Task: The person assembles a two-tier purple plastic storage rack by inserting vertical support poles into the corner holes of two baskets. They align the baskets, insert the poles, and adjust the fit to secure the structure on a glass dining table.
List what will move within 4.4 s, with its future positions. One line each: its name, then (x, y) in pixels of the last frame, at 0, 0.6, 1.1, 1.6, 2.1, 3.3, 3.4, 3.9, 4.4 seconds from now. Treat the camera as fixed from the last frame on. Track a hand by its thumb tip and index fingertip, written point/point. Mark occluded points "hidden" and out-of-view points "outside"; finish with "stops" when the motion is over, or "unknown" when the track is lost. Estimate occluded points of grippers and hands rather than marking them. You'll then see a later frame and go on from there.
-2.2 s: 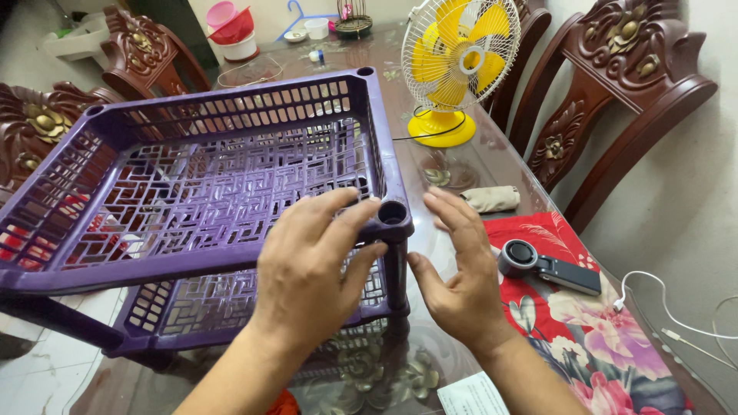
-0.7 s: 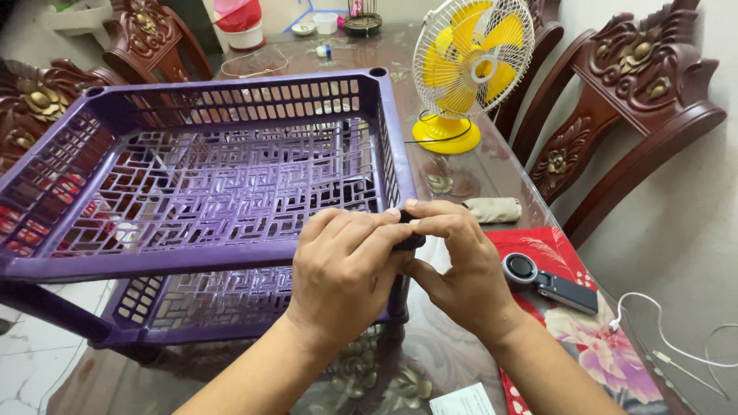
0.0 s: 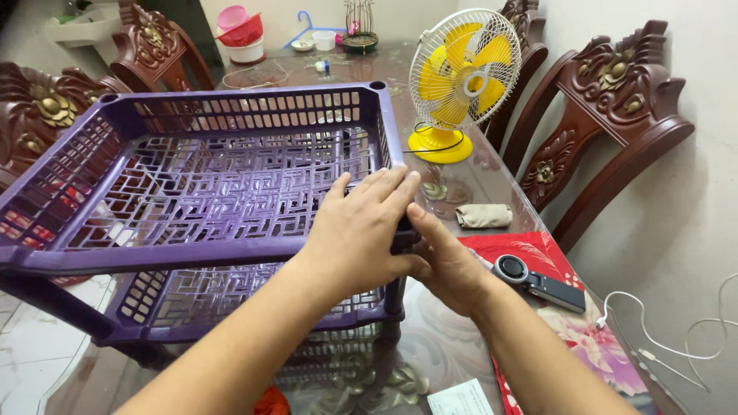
purple two-tier plastic rack: (219, 225) (227, 219) (222, 218) (220, 217) (220, 219) (223, 221) (222, 222) (192, 210) (197, 216)
left hand: (418, 270)/(412, 171) (424, 260)/(415, 140) (503, 217)/(491, 137) (497, 221)/(468, 146) (488, 248)/(464, 157) (425, 254)/(420, 222) (418, 255)/(418, 226) (291, 297)/(292, 270) (288, 308)/(212, 257)
right hand: (417, 211)/(382, 206) (450, 227)/(408, 215) (405, 224)/(398, 201) (416, 217)/(406, 193) (405, 225)/(399, 199) (448, 239)/(452, 235) (447, 241)/(452, 236) (431, 224)/(439, 215) (374, 157)/(392, 104)

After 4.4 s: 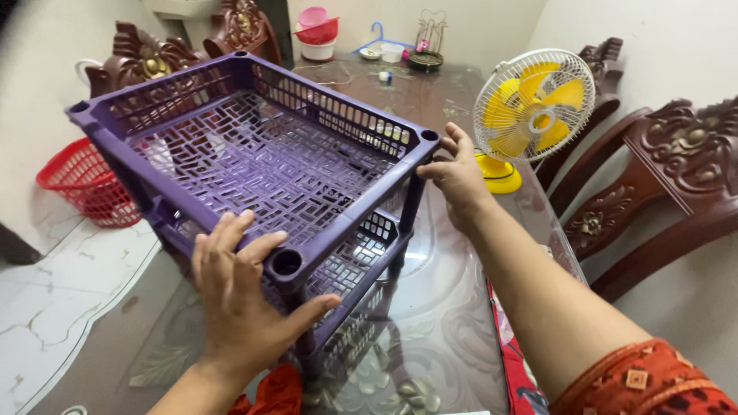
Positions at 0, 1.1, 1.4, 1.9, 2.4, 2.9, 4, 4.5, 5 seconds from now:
purple two-tier plastic rack: (259, 196) (228, 208) (216, 211) (214, 212) (212, 216) (217, 210) (181, 212) (184, 203) (193, 194)
orange-red cloth: (274, 392) (274, 392) (274, 392) (254, 400) (304, 375) (313, 378) stops
left hand: (331, 296)/(278, 235) (172, 308)/(125, 254) (131, 298)/(48, 234) (234, 390)/(149, 365) (275, 364)/(249, 364) (222, 250)/(237, 252) (46, 243)/(73, 230) (237, 269)/(213, 232) (228, 222)/(220, 196)
right hand: (423, 172)/(447, 126) (390, 205)/(382, 172) (371, 217)/(366, 184) (361, 216)/(364, 184) (365, 214)/(369, 178) (370, 221)/(374, 183) (292, 272)/(279, 216) (262, 306)/(267, 271) (256, 269)/(265, 239)

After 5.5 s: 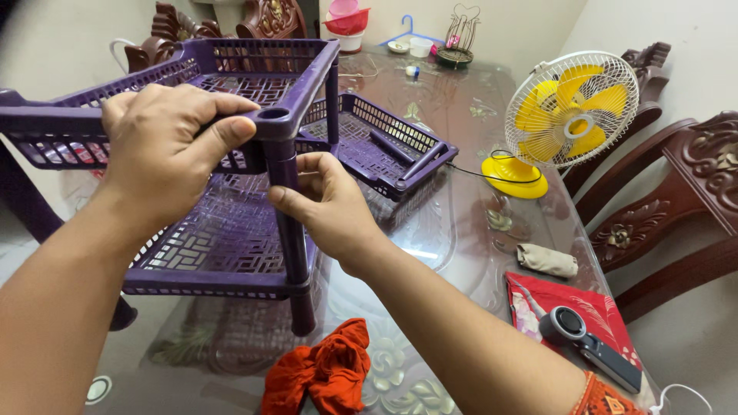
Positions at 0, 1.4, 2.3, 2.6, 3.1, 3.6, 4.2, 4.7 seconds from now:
purple two-tier plastic rack: (208, 173) (199, 171) (201, 163) (193, 157) (191, 157) (192, 161) (192, 173) (206, 174)
orange-red cloth: (321, 371) (321, 371) (321, 371) (321, 371) (321, 371) (321, 371) (321, 371) (376, 344)
left hand: (250, 123)/(251, 111) (264, 111)/(259, 100) (278, 100)/(282, 74) (303, 130)/(286, 72) (318, 152)/(292, 57) (315, 146)/(282, 64) (317, 184)/(297, 124) (317, 219)/(302, 177)
right hand: (273, 193)/(287, 171) (275, 201)/(295, 174) (299, 276)/(302, 242) (295, 271)/(296, 238) (294, 268)/(295, 232) (293, 272)/(293, 234) (301, 320)/(331, 267) (426, 315)/(429, 297)

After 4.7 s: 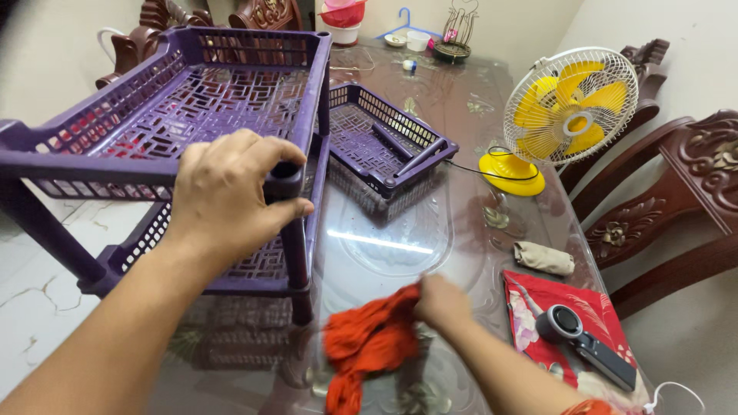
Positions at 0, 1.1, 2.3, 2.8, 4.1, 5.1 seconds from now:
purple two-tier plastic rack: (196, 161) (196, 163) (196, 170) (192, 178) (182, 190) (206, 210)
orange-red cloth: (369, 337) (395, 332) stops
left hand: (310, 209)/(295, 166) (292, 248)/(271, 208) (322, 225)/(287, 168) (257, 240)/(229, 202) (212, 209)/(196, 191) (314, 194)/(285, 174)
right hand: (419, 308)/(422, 290) (302, 267)/(294, 201) (306, 277)/(329, 197) (329, 263)/(351, 196) (339, 257)/(361, 197) (374, 238)/(406, 187)

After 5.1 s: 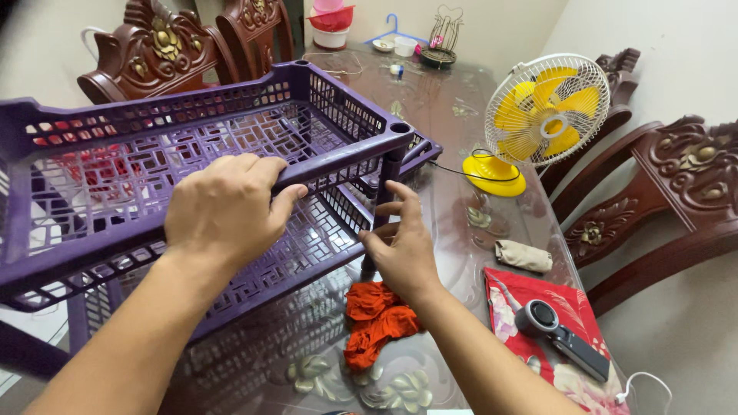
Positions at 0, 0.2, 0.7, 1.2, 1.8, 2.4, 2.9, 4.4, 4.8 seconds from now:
purple two-tier plastic rack: (202, 207) (205, 213) (219, 200) (218, 198) (217, 205) (217, 198) (195, 192) (206, 190) (204, 191)
left hand: (305, 192)/(277, 173) (300, 201)/(268, 177) (252, 185)/(223, 172) (381, 196)/(379, 165) (383, 218)/(378, 211) (355, 138)/(349, 113) (322, 100)/(320, 82) (327, 111)/(319, 93) (326, 105)/(319, 84)
right hand: (363, 234)/(392, 185) (380, 229)/(416, 186) (389, 240)/(394, 210) (370, 228)/(375, 206) (370, 219)/(371, 202) (356, 181)/(363, 165) (340, 157)/(350, 141) stops

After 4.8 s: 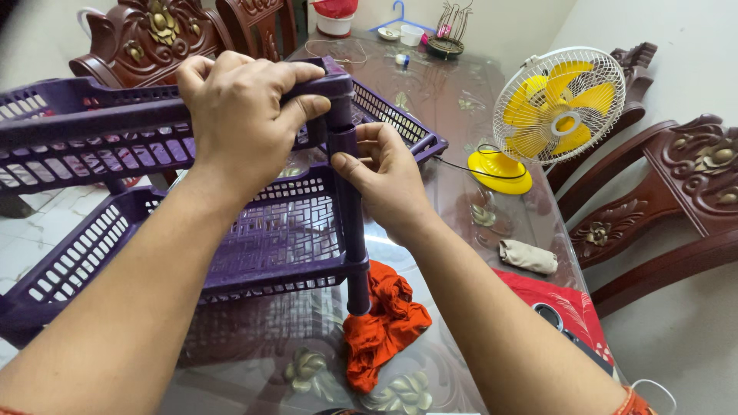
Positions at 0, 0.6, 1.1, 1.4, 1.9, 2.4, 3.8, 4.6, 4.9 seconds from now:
purple two-tier plastic rack: (190, 190) (189, 190) (191, 190) (192, 186) (192, 189) (202, 200) (279, 173) (269, 184) (267, 183)
left hand: (324, 100)/(316, 76) (328, 102)/(319, 81) (332, 113)/(326, 91) (329, 115)/(325, 91) (337, 130)/(336, 107) (363, 171)/(370, 134) (339, 208)/(338, 206) (338, 196)/(344, 201) (349, 218)/(363, 178)
right hand: (337, 159)/(348, 141) (335, 157)/(346, 140) (340, 164)/(348, 146) (341, 165)/(348, 148) (344, 166)/(352, 148) (379, 190)/(385, 168) (469, 212)/(426, 223) (468, 207)/(436, 214) (474, 207)/(436, 214)

